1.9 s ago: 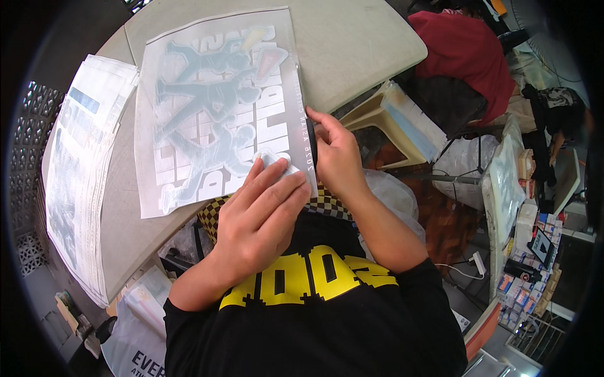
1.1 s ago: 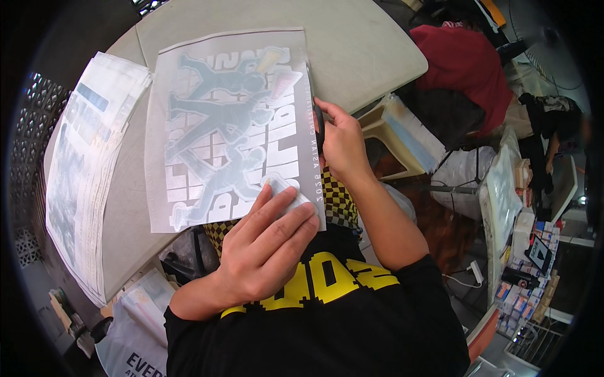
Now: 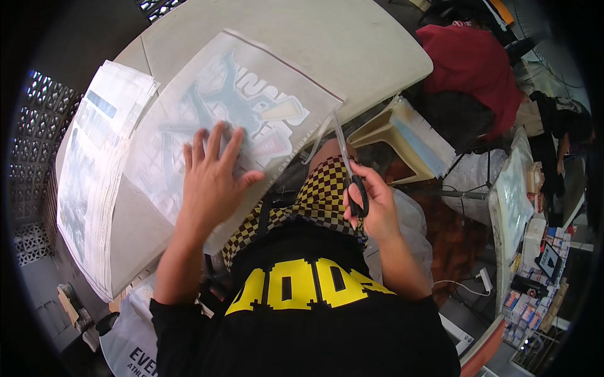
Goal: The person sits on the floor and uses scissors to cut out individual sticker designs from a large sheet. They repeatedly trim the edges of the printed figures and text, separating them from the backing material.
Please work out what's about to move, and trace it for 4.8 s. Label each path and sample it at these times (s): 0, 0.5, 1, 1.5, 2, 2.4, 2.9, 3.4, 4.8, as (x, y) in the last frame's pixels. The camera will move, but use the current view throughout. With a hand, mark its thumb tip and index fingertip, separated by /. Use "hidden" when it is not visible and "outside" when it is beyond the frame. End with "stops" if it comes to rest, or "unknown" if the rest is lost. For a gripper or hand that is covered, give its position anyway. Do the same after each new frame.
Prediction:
translucent printed sheet with figures and lettering: (226, 132) (239, 103) (239, 104) (239, 106) (240, 113) (233, 116) (231, 115) (235, 114) (244, 112)
black-handled scissors: (351, 176) (333, 204) (323, 200) (323, 198) (325, 185) (320, 183) (323, 186) (329, 191) (333, 186)
left hand: (254, 171)/(235, 134) (278, 171)/(294, 149) (293, 162)/(302, 146) (294, 161)/(304, 145) (302, 164)/(313, 152) (304, 165)/(313, 152) (305, 167)/(310, 155) (296, 166)/(305, 158) (303, 170)/(306, 167)
right hand: (349, 189)/(347, 163) (332, 226)/(332, 192) (321, 218)/(320, 188) (321, 217)/(320, 188) (319, 199)/(321, 175) (317, 198)/(317, 175) (321, 201)/(319, 176) (326, 207)/(324, 181) (332, 206)/(329, 180)

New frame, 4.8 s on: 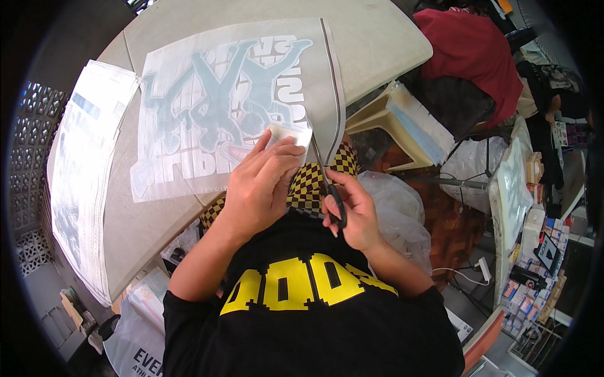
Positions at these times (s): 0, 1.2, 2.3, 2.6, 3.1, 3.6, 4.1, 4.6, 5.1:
translucent printed sheet with figures and lettering: (226, 104) (222, 119) (230, 138) (230, 142) (222, 142) (201, 152) (199, 158) stops
black-handled scissors: (327, 179) (317, 157) (304, 137) (302, 133) (299, 104) (301, 171) (303, 153) (300, 152) (296, 135)
left hand: (293, 163)/(296, 161) (290, 180)/(299, 176) (240, 173)/(248, 133) (241, 173)/(249, 137) (237, 186)/(249, 154) (228, 185)/(230, 142) (250, 186)/(251, 140) unknown
right hand: (326, 200)/(322, 172) (312, 167)/(310, 151) (301, 147)/(299, 128) (298, 140)/(296, 122) (301, 105)/(294, 98) (301, 192)/(300, 162) (298, 168)/(299, 145) (294, 167)/(296, 147) (288, 148)/(291, 132)

